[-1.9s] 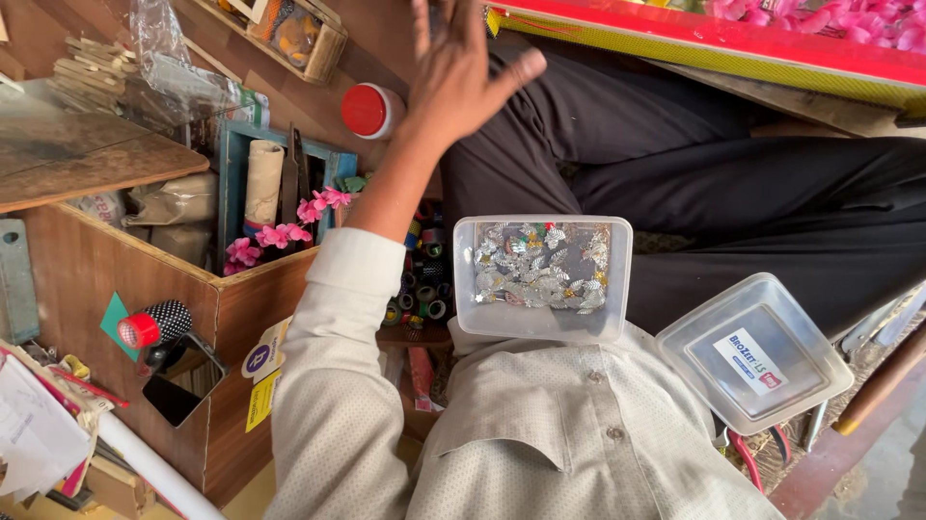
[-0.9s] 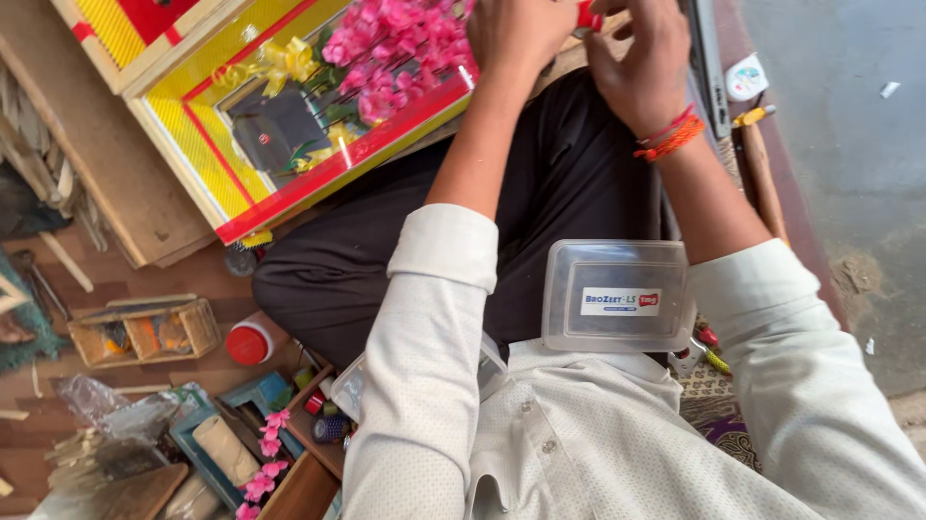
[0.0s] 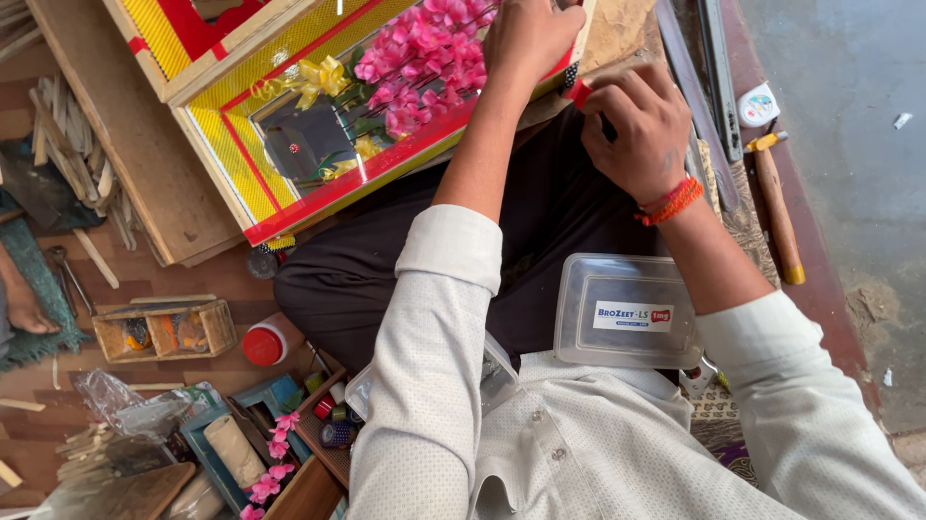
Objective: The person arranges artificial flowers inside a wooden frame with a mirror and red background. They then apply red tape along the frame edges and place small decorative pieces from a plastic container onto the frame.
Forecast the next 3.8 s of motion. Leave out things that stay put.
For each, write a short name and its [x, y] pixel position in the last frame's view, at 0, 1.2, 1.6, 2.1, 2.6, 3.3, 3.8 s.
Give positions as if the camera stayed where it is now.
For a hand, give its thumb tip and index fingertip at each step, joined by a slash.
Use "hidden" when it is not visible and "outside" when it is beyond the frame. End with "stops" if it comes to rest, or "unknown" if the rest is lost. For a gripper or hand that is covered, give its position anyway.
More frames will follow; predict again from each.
red tape roll: [580, 94] [514, 120] [536, 113] outside [480, 101] [399, 263] [396, 264]
clear glass pane with red taped edge: [398, 101] [406, 79] [389, 100] [397, 94] [368, 133] [316, 206] [316, 206]
left hand: [570, 15]/[549, 19] [233, 142]/[212, 114] [228, 172]/[205, 149] [311, 235]/[281, 221] [378, 228]/[355, 221] [402, 305]/[365, 264] [362, 280]/[369, 278]
right hand: [595, 112]/[594, 112] [509, 117]/[498, 103] [527, 107]/[513, 104] outside unknown

